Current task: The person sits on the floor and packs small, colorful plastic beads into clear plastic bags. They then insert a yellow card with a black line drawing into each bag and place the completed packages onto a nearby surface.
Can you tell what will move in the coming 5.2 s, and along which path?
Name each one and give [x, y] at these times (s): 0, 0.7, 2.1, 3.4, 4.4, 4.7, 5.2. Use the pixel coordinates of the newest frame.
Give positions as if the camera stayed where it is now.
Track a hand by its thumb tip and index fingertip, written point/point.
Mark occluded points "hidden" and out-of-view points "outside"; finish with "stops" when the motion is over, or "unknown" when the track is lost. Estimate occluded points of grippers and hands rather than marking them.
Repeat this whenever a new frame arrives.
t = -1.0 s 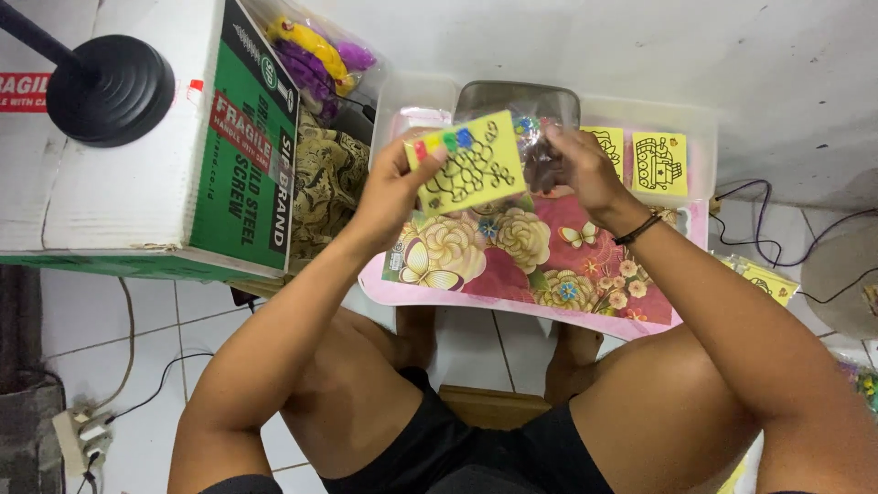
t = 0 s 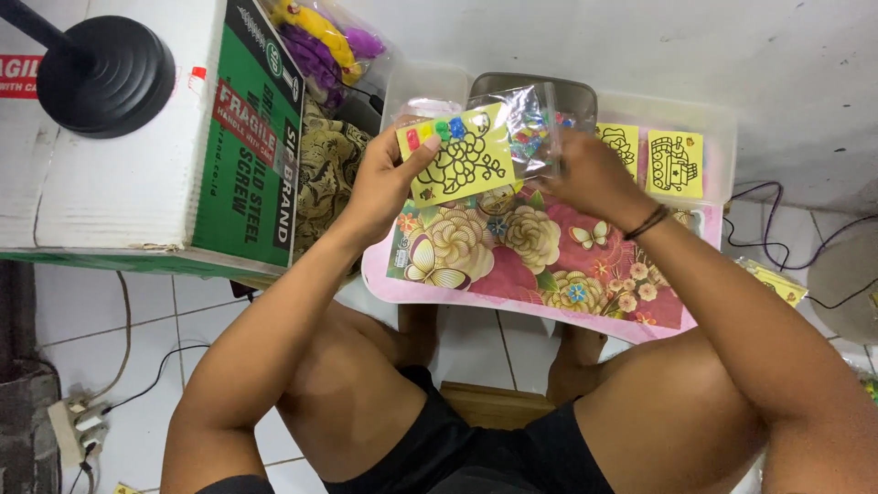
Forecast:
clear bag with yellow grape card and beads: [464, 154] [494, 172] [505, 185] [531, 215] [562, 220] [583, 217] [762, 244]
left hand: [431, 142]/[440, 131] [454, 161]/[461, 157] [493, 205]/[480, 153] [487, 180]/[466, 122] [536, 202]/[522, 189] [547, 191]/[533, 182] [591, 210]/[589, 173]
right hand: [541, 179]/[543, 168] [574, 150]/[575, 138] [572, 164]/[536, 187] [573, 173]/[602, 96] [601, 176]/[601, 189] [625, 192]/[620, 183] [827, 232]/outside

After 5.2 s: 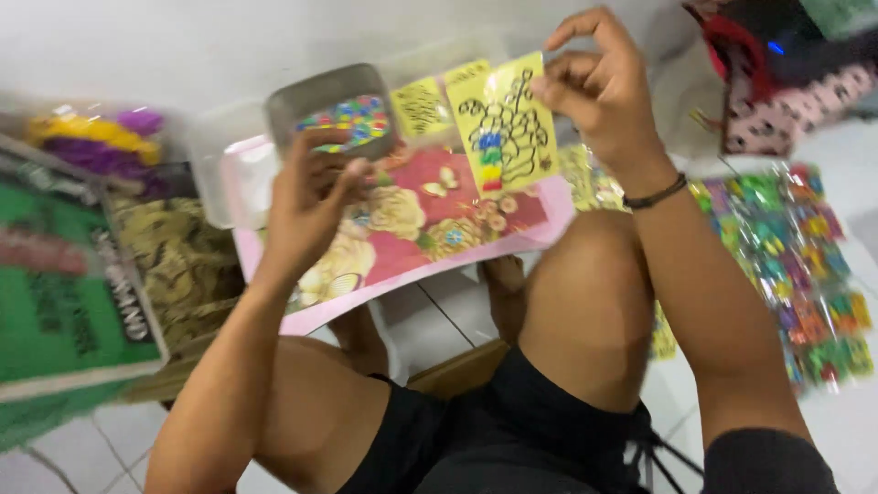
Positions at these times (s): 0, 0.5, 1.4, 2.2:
clear bag with yellow grape card and beads: [503, 125] [663, 158] [619, 216] [628, 158]
left hand: [360, 170]/[343, 139] [347, 190]/[333, 159] [361, 219]/[356, 210] [356, 208]/[356, 194]
right hand: [541, 89]/[556, 45] [695, 136]/[706, 129] [639, 207]/[648, 195] [629, 120]/[628, 114]

